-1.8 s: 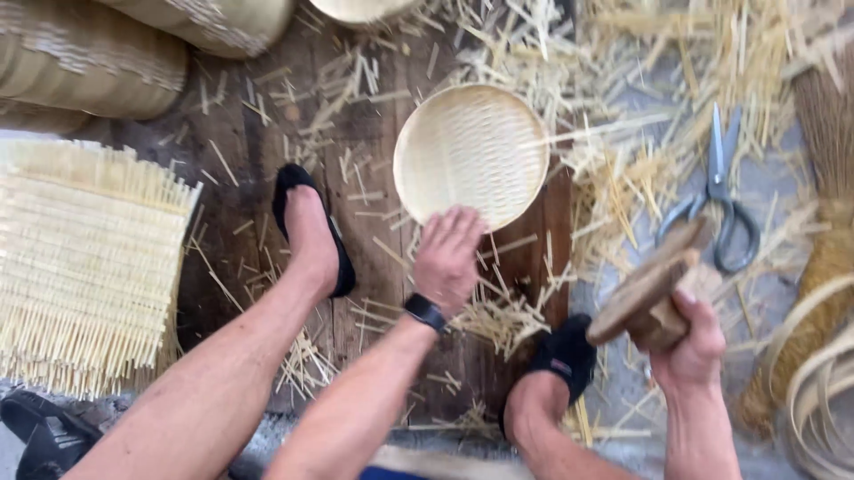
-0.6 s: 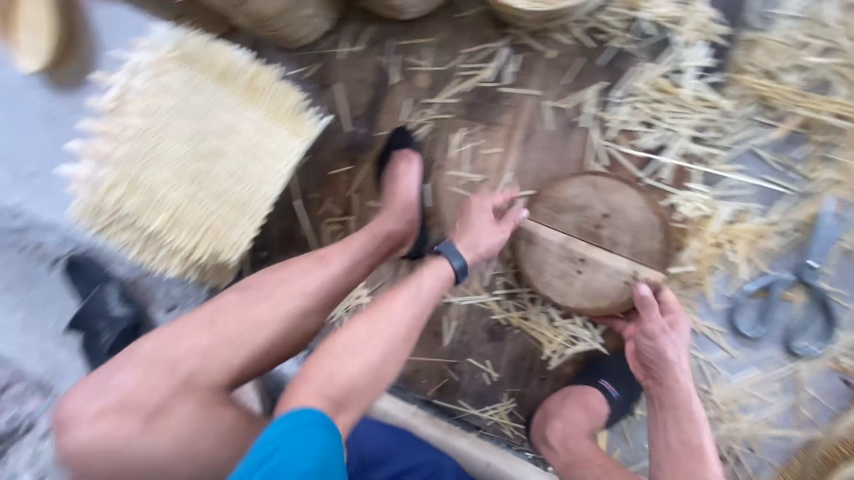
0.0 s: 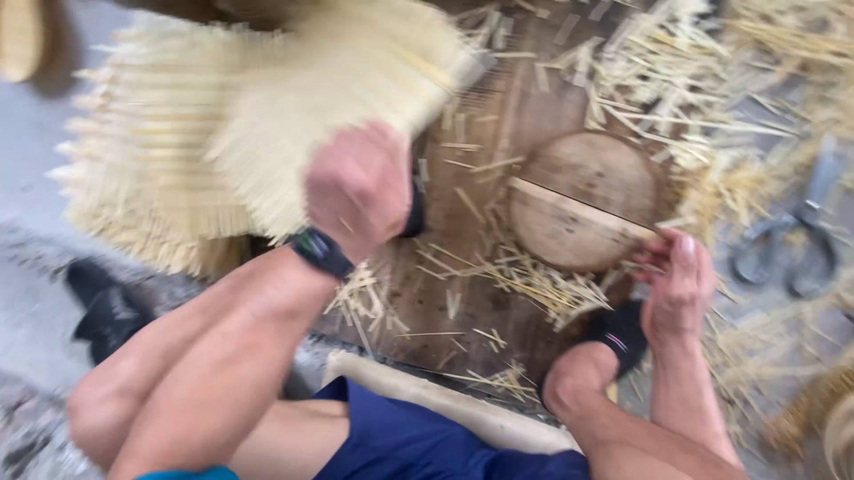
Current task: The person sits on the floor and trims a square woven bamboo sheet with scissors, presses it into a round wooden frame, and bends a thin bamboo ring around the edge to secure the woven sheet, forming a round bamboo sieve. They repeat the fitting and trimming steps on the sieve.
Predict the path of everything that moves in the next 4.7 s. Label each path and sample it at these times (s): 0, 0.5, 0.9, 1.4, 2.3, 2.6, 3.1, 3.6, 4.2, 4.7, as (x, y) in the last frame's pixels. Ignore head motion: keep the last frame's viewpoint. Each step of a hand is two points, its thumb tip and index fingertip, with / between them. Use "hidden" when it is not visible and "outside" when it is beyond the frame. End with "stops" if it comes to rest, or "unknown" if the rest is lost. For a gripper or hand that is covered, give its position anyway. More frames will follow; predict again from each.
square woven bamboo sheet: (340, 107) (598, 214) (613, 210) (624, 212) stops
thin bamboo ring: hidden hidden hidden outside (816, 281) (721, 263) (721, 223) (620, 219) (612, 218) (608, 222)
left hand: (386, 155)/(386, 156) (514, 206)/(480, 173) (529, 207)/(524, 187) (437, 160)/(406, 136) (692, 150)/(708, 195) (602, 168)/(596, 214) (581, 183)/(580, 224) (544, 179)/(535, 175) (544, 182)/(543, 182) (543, 184)/(540, 184)
right hand: (691, 244)/(665, 233) (652, 256)/(662, 242) (786, 282)/(797, 277) outside outside outside outside (710, 242)/(715, 229) (699, 236)/(714, 228) (693, 238)/(704, 233)

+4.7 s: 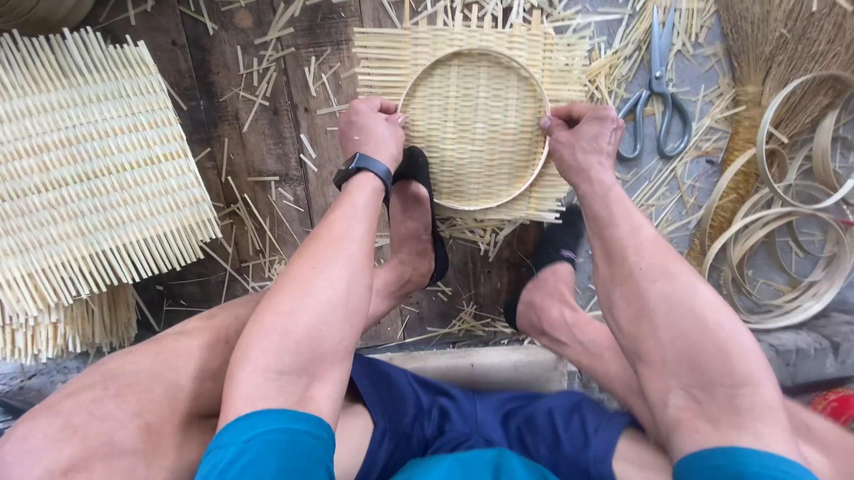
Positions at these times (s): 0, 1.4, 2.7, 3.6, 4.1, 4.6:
square woven bamboo sheet: (471, 123) (475, 110) (460, 138) (468, 138) (458, 154) (476, 105)
thin bamboo ring: (474, 129) (468, 128) (458, 146) (465, 146) (456, 157) hidden
left hand: (400, 112)/(397, 113) (466, 54)/(465, 42) (470, 46)/(457, 73) (413, 75)/(403, 91) (412, 93)/(402, 101) (437, 187)/(445, 180)
right hand: (547, 118)/(554, 111) (426, 201)/(417, 166) (508, 71)/(511, 80) (417, 75)/(436, 86) (533, 20)/(536, 26) (624, 166)/(638, 160)

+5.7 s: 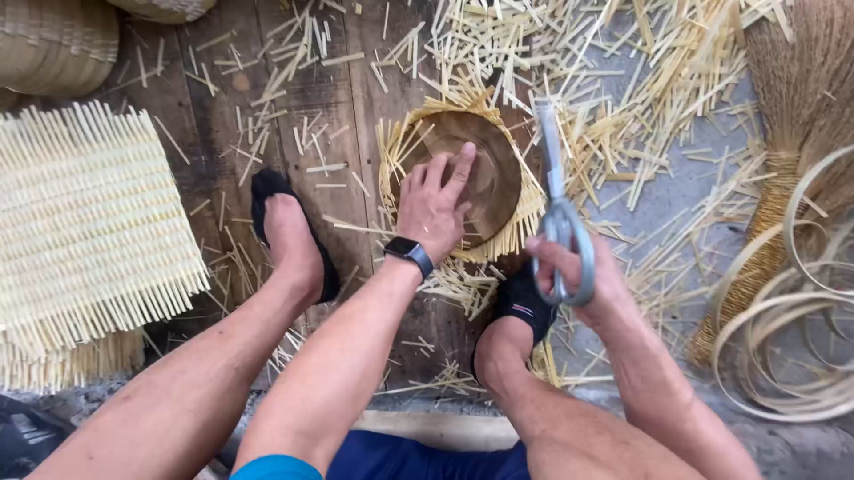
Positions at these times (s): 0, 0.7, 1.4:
round wooden mold with handle: (458, 176) (454, 181) (458, 193)
square woven bamboo sheet: (458, 180) (460, 185) (457, 199)
large metal scissors: (558, 207) (560, 189) (550, 175)
left hand: (460, 207)/(471, 147) (474, 216)/(480, 161) (448, 229)/(486, 180)
right hand: (527, 249)/(537, 255) (563, 210)/(598, 198) (570, 185)/(598, 189)

